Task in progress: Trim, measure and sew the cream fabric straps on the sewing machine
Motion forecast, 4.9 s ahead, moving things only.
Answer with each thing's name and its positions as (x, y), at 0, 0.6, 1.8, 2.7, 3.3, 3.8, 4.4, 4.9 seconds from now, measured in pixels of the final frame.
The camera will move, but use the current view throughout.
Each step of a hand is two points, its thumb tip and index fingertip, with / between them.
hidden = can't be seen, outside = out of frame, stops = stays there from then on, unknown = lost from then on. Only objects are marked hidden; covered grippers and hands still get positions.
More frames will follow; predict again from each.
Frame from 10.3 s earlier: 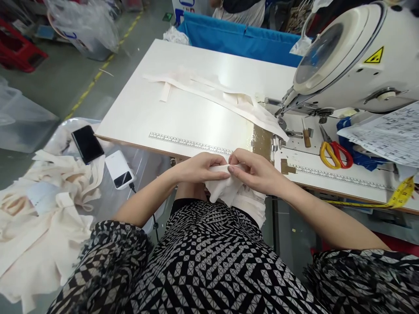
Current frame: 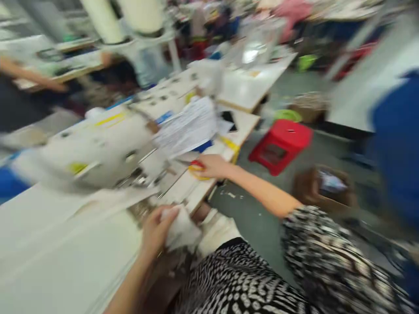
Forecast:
red and yellow handled scissors: (195, 167) (221, 202) (220, 208) (217, 208) (211, 171) (207, 145) stops
cream fabric strap: hidden (194, 232) (200, 245) (202, 242) (203, 245) (200, 283) (189, 280) (182, 249)
right hand: (196, 154)/(202, 179) (220, 212)/(226, 195) (220, 209)/(227, 199) (220, 210)/(227, 199) unknown

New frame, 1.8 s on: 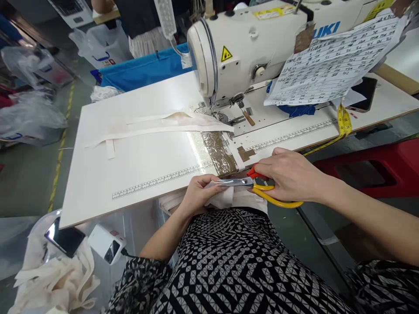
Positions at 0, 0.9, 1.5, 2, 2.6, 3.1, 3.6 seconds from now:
red and yellow handled scissors: (255, 183) (252, 181) (271, 147) (287, 117) stops
cream fabric strap: (221, 194) (223, 194) (223, 196) (205, 215) (198, 208) (200, 190) hidden
left hand: (229, 186)/(223, 187) (231, 185)/(226, 187) (229, 192)/(225, 193) (199, 226)/(197, 225) (187, 210)/(191, 204) (165, 201)/(164, 193) (221, 191)/(227, 187)

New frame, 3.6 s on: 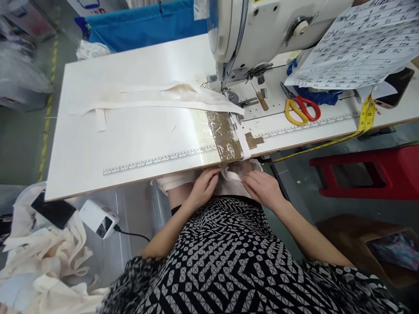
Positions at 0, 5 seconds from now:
cream fabric strap: (232, 179) (224, 141)
left hand: (217, 178)/(223, 175) (142, 182)/(136, 163)
right hand: (245, 179)/(242, 179) (253, 154)/(256, 137)

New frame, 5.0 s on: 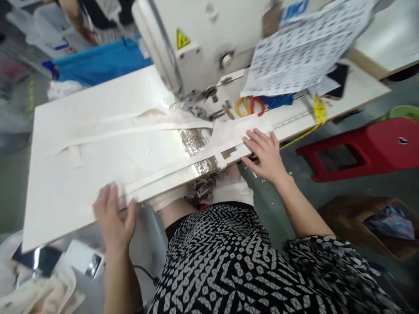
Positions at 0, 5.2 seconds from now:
right hand: (240, 157)/(239, 140) (233, 150)/(229, 141)

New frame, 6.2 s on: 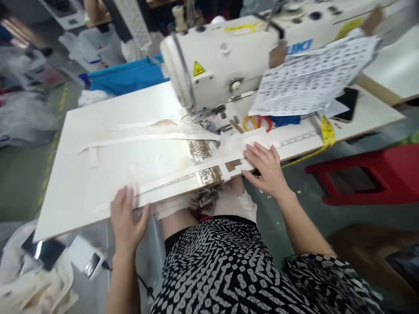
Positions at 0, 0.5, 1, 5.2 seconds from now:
cream fabric strap: (213, 160) (201, 197) hidden hidden
cream fabric strap: hidden hidden (233, 200) (204, 160)
right hand: (244, 167)/(242, 152) (244, 188)/(237, 182) (247, 198)/(250, 201) (251, 159)/(248, 150)

